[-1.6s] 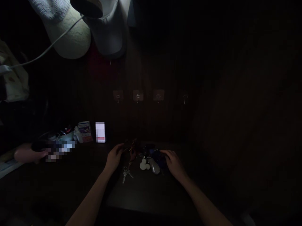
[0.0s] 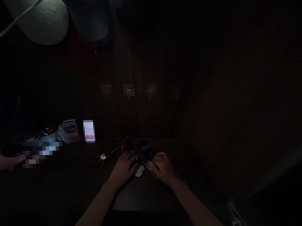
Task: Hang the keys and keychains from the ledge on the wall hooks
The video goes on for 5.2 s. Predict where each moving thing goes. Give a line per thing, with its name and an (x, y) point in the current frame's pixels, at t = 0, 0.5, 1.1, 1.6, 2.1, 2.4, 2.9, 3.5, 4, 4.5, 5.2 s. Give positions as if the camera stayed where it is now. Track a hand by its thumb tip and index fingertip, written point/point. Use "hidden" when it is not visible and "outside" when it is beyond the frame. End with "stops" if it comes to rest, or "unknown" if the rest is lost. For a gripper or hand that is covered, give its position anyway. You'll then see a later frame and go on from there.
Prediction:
black key fob with small silver tag: hidden hidden (137, 151) (136, 151) (141, 152) (141, 152) (142, 154) (139, 153) (136, 154) (166, 131) (178, 109)
left hand: (136, 164)/(139, 156) (136, 153)/(135, 149) (131, 149)/(130, 146) (133, 150)/(132, 149) (138, 156)/(138, 148) (138, 155)/(136, 145) (135, 155)/(137, 153) (133, 152)/(134, 150) (129, 149)/(128, 147) (129, 147)/(130, 148) (131, 148)/(132, 149)
right hand: (150, 162)/(151, 169) (153, 159)/(155, 169) (152, 154)/(150, 159) (137, 151)/(135, 154) (143, 144)/(143, 146) (143, 145)/(144, 147) (143, 146)/(144, 148) (144, 146)/(144, 144) (139, 150)/(137, 149) (168, 124)/(167, 124) (178, 100)/(179, 100)

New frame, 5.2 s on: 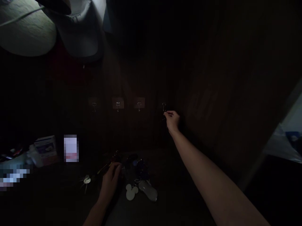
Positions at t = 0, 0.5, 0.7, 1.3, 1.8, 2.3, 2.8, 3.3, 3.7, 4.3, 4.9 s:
left hand: (121, 166)/(122, 167) (120, 166)/(122, 167) (121, 166)/(122, 167) (119, 165)/(121, 166) (116, 164)/(118, 166) (130, 175)/(130, 163) (127, 172)/(127, 174) (120, 174)/(127, 167) (124, 170)/(126, 169) (123, 170)/(124, 168) (123, 170)/(126, 163)
right hand: (165, 113)/(166, 113) (164, 117)/(165, 117) (168, 119)/(167, 120) (165, 137)/(162, 137) (151, 154)/(149, 153) (141, 169)/(137, 170) (146, 167)/(143, 169) (148, 164)/(146, 165) (142, 167)/(139, 169) (128, 171)/(126, 173) (130, 159)/(130, 162)

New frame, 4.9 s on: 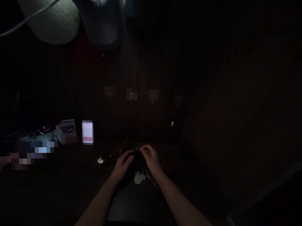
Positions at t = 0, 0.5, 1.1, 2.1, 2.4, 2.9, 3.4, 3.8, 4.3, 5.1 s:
black car key on a ring: (136, 156) (133, 156) (151, 152) (182, 115) (181, 116) stops
left hand: (133, 156)/(136, 152) (134, 158)/(133, 154) (135, 159)/(134, 153) (134, 158)/(134, 154) (134, 158)/(135, 154) (135, 158)/(135, 155) (135, 158)/(135, 156) (135, 158)/(135, 155) (134, 158)/(136, 155) (145, 170)/(148, 168)
right hand: (140, 148)/(140, 151) (140, 150)/(136, 148) (152, 140)/(150, 141) (183, 104)/(182, 105) (181, 104)/(179, 105) (179, 110)/(179, 106) (175, 129)/(176, 122) (165, 144)/(161, 140) (154, 156)/(149, 156) (150, 163)/(149, 167)

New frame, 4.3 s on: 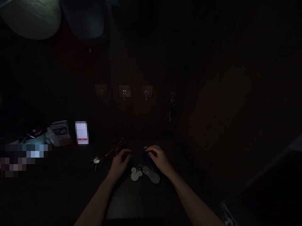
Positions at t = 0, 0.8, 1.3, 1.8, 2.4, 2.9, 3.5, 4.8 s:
keychain with white Mickey charm and grey fob: (144, 173) (144, 173) (143, 169) (142, 167) (139, 163) (134, 159) (143, 152) (173, 113)
left hand: (130, 156)/(132, 153) (141, 167)/(144, 165) (138, 162)/(141, 160) (135, 157)/(137, 156) (134, 155)/(135, 155) (130, 151)/(131, 154) (128, 150)/(131, 151) (133, 154)/(135, 154)
right hand: (149, 152)/(145, 152) (146, 160)/(145, 163) (142, 162)/(139, 158) (142, 155)/(139, 155) (137, 150)/(134, 151) (137, 151)/(135, 150) (146, 141)/(145, 142) (177, 100)/(176, 101)

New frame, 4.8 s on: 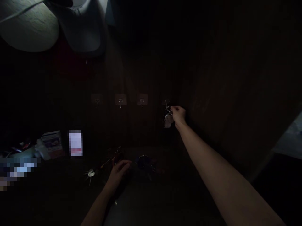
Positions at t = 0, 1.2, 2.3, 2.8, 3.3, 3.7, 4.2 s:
silver keys with reddish-brown strap: hidden hidden (126, 170) (127, 172) (128, 172) (134, 175) (128, 175)
left hand: (131, 164)/(132, 164) (130, 164)/(131, 163) (131, 148)/(139, 155) (117, 144)/(122, 147) (120, 170)/(125, 165) (131, 180)/(137, 174) (121, 169)/(125, 162)
right hand: (171, 107)/(170, 108) (170, 137)/(170, 132) (155, 165)/(148, 164) (141, 186)/(134, 184) (144, 176)/(141, 179) (147, 168)/(146, 172) (154, 162)/(152, 164)

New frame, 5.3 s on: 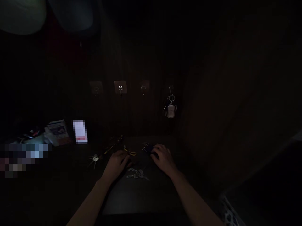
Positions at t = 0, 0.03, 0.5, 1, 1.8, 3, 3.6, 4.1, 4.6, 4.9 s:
dark blue keychain: (151, 149) (151, 150) (160, 152) (164, 154) (163, 155) (164, 155) (167, 158) (170, 161) stops
dark red keychain: hidden hidden (150, 148) (150, 148) (150, 148) (150, 148) (150, 148) (149, 147) (135, 149) (142, 147)
left hand: (130, 156)/(132, 158) (130, 156)/(132, 158) (127, 154)/(129, 157) (124, 152)/(124, 150) (114, 150)/(116, 147) (100, 150)/(102, 147) (102, 150)/(103, 147) (127, 159)/(130, 153) (130, 160)/(132, 155) (125, 155)/(127, 155)
right hand: (153, 154)/(151, 153) (154, 154)/(152, 153) (162, 151)/(161, 152) (166, 146)/(166, 151) (165, 146)/(162, 145) (167, 146)/(163, 144) (160, 148)/(155, 145) (147, 147)/(147, 141) (134, 150)/(133, 143) (141, 148)/(140, 142)

